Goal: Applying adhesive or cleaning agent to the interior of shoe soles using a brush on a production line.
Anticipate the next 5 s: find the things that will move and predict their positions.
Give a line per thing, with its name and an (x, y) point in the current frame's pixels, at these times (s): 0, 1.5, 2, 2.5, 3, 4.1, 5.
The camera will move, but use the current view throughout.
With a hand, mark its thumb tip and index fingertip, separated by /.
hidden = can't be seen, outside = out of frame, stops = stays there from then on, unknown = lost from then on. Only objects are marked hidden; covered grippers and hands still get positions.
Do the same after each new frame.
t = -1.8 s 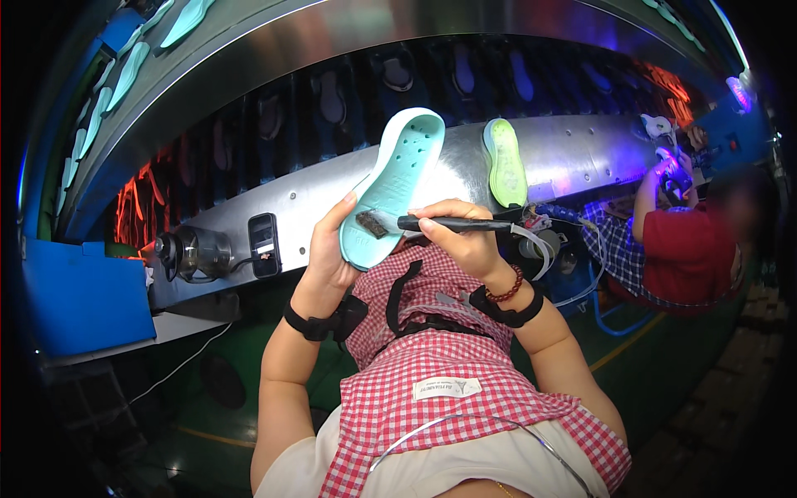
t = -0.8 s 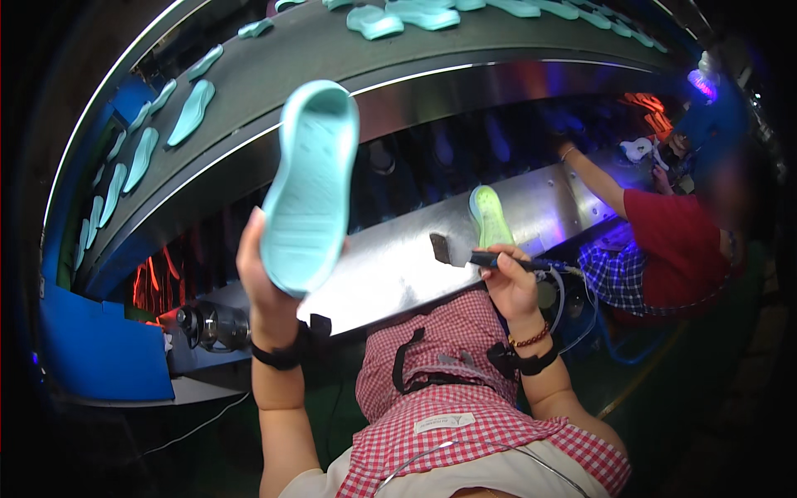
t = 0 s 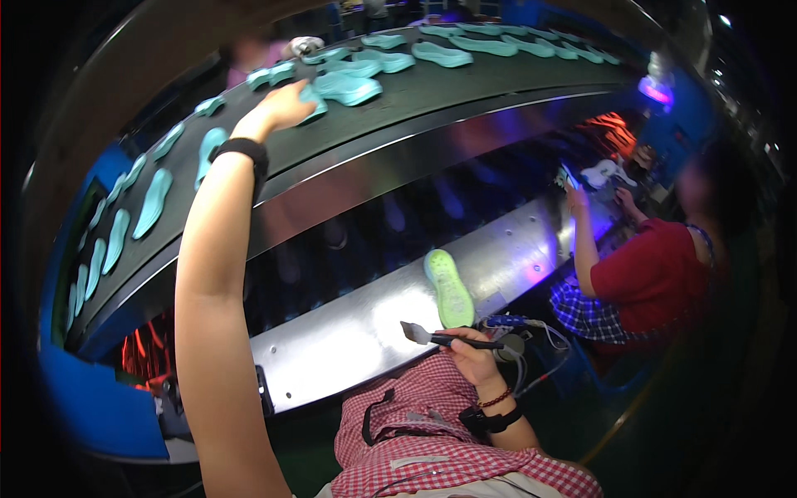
black-handled glue brush: (448, 339) (380, 345) (392, 396) (373, 387) (380, 414) (379, 422) (394, 404)
turquoise shoe sole: (311, 102) (357, 379) (332, 372) (334, 384) (287, 376) (339, 366) (324, 391)
left hand: (318, 111)/(303, 93) (312, 366)/(360, 348) (292, 365)/(326, 343) (287, 371)/(329, 350) (244, 385)/(276, 344) (301, 375)/(331, 359) (282, 394)/(315, 385)
right hand: (454, 343)/(445, 331) (377, 349)/(373, 338) (382, 408)/(374, 399) (362, 400)/(354, 390) (374, 417)/(362, 409) (382, 432)/(364, 426) (400, 415)/(384, 408)

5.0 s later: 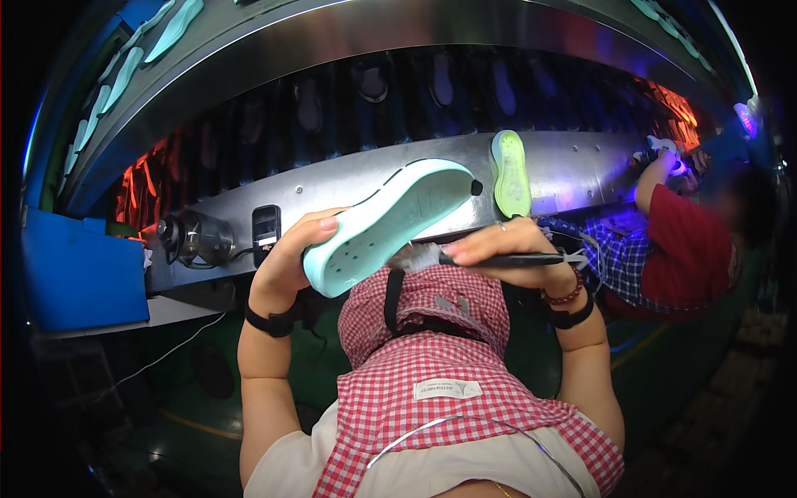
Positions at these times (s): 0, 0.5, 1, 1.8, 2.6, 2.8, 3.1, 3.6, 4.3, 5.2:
black-handled glue brush: (473, 259) (439, 228) (426, 268) (429, 238) (432, 262) (440, 255) (455, 267) (478, 259) (441, 231) (500, 201)
turquoise shoe sole: (389, 224) (381, 230) (353, 219) (357, 166) (364, 154) (414, 189) (420, 226) (401, 236) (404, 206) (324, 1)
left hand: (329, 219)/(369, 219) (315, 201)/(382, 186) (279, 203)/(353, 166) (290, 212)/(352, 167) (306, 191)/(358, 158) (350, 193)/(394, 185) (382, 212)/(409, 214) (372, 224)/(393, 225) (365, 209)/(398, 205) (254, 20)/(319, 2)
right hand: (473, 276)/(462, 261) (421, 240)/(417, 222) (415, 282)/(405, 265) (435, 245)/(422, 233) (426, 279)/(413, 261) (440, 272)/(425, 258) (458, 287)/(438, 279) (479, 269)/(460, 261) (438, 231)/(427, 221) (515, 203)/(499, 191)

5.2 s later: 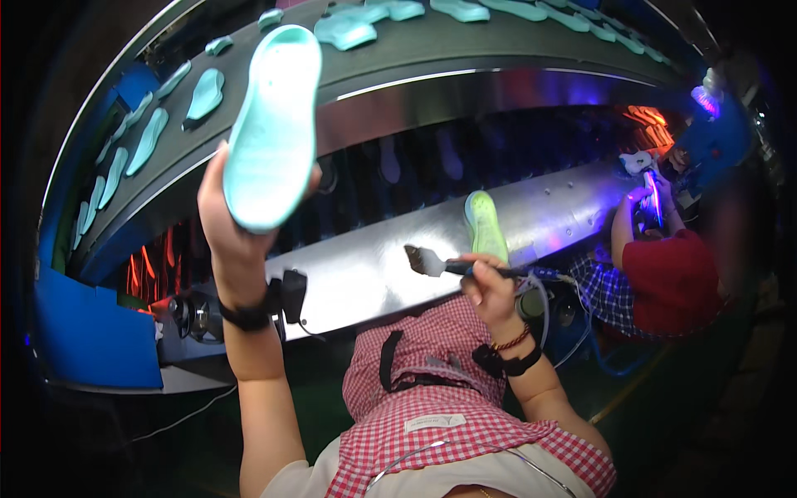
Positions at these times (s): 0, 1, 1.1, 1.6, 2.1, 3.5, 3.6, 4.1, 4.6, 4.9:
black-handled glue brush: (463, 266) (472, 274) (477, 274) (475, 278) (484, 266) (396, 257) (388, 278) (399, 276) (411, 307) (416, 317)
turquoise shoe sole: (274, 128) (351, 0) outside (229, 111) stops
turquoise shoe sole: hidden (344, 13) (344, 13) (379, 9) (420, 21) (389, 291) (383, 285) (379, 295) (347, 281) (319, 280)
left hand: (227, 146)/(275, 121) (337, 45)/(333, 28) (329, 41)/(327, 9) (356, 34)/(361, 15) (418, 38)/(397, 30) (345, 281)/(383, 262) (339, 274)/(378, 256) (333, 274)/(381, 257) (299, 278)/(349, 254) (268, 288)/(315, 246)
right hand: (478, 266)/(461, 258) (481, 272)/(471, 268) (484, 272)/(475, 268) (482, 276)/(473, 273) (486, 269)/(480, 260) (383, 264)/(381, 253) (378, 284)/(373, 270) (391, 285)/(385, 272) (406, 323)/(392, 311) (412, 330)/(401, 314)

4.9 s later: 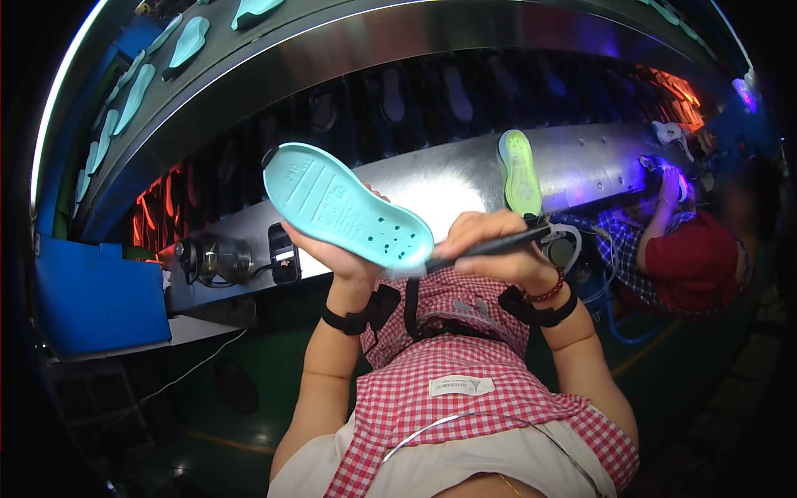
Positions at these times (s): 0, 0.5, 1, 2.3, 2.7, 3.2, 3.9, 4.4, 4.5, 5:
black-handled glue brush: (461, 255) (457, 257) (459, 266) (487, 290) (453, 232) (446, 260) (447, 241) (448, 249) (452, 233) (457, 260)
turquoise shoe sole: (345, 209) (337, 203) (409, 183) (370, 233) (402, 234) (380, 230) (359, 181) (365, 171) (366, 169) (408, 185)
left hand: (281, 221)/(341, 171) (266, 224)/(329, 166) (351, 214)/(394, 195) (295, 199)/(360, 195) (339, 210)/(403, 191) (315, 212)/(380, 177) (310, 212)/(363, 172) (319, 202)/(374, 167) (316, 199)/(373, 165) (352, 190)/(397, 180)
right hand: (454, 270)/(443, 250) (453, 266)/(440, 252) (457, 272)/(443, 257) (488, 302)/(478, 284) (442, 243)/(436, 225) (438, 275)/(429, 258) (456, 246)/(444, 235) (448, 255)/(436, 238) (448, 252)/(436, 236) (454, 282)/(443, 272)

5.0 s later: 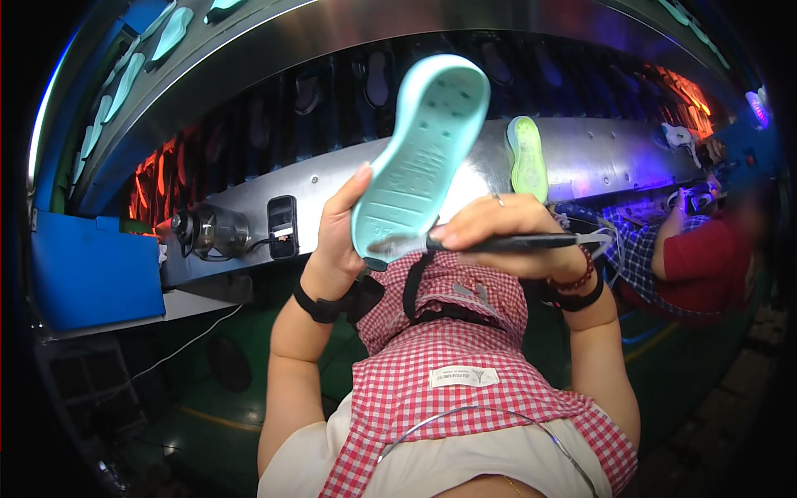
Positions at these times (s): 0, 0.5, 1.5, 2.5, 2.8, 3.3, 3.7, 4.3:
black-handled glue brush: (467, 243) (487, 261) (456, 219) (459, 209) (547, 186) (538, 197) (523, 202) (552, 181)
turquoise shoe sole: (420, 162) (435, 225) (423, 193) (414, 178) (388, 70) outside stops
left hand: (361, 164)/(408, 156) (408, 206)/(428, 212) (384, 193)/(414, 188) (381, 184)/(410, 178) (315, 92)/(376, 78) outside outside (416, 37)/(418, 20)
right hand: (462, 266)/(451, 255) (493, 272)/(472, 266) (453, 219)/(442, 213) (448, 209)/(443, 194) (557, 191)/(548, 178) (545, 199)/(538, 188) (520, 212)/(518, 192) (547, 185)/(549, 169)

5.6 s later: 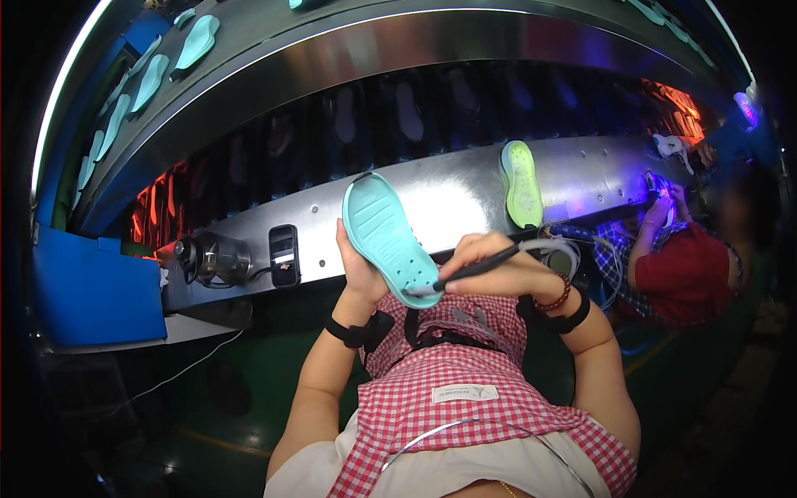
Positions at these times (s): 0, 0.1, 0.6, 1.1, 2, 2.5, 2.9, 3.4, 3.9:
black-handled glue brush: (461, 273) (461, 231) (456, 267) (463, 241) (462, 286) (481, 259) (475, 257) (456, 242) (461, 244)
turquoise shoe sole: (390, 242) (403, 247) (374, 228) (350, 210) (431, 219) (426, 240) (404, 232) (399, 253) (386, 238)
left hand: (341, 220)/(394, 209) (352, 220)/(409, 210) (318, 223)/(376, 193) (279, 219)/(342, 170) (379, 217)/(417, 217) (375, 235)/(414, 241) (333, 240)/(379, 237) (339, 220)/(397, 203) (309, 215)/(376, 186)
right hand: (453, 283)/(443, 270) (452, 244)/(445, 230) (449, 283)/(436, 267) (458, 266)/(447, 249) (460, 301)/(446, 289) (488, 284)/(473, 273) (480, 275)/(470, 261) (444, 255)/(439, 241) (450, 264)/(443, 247)

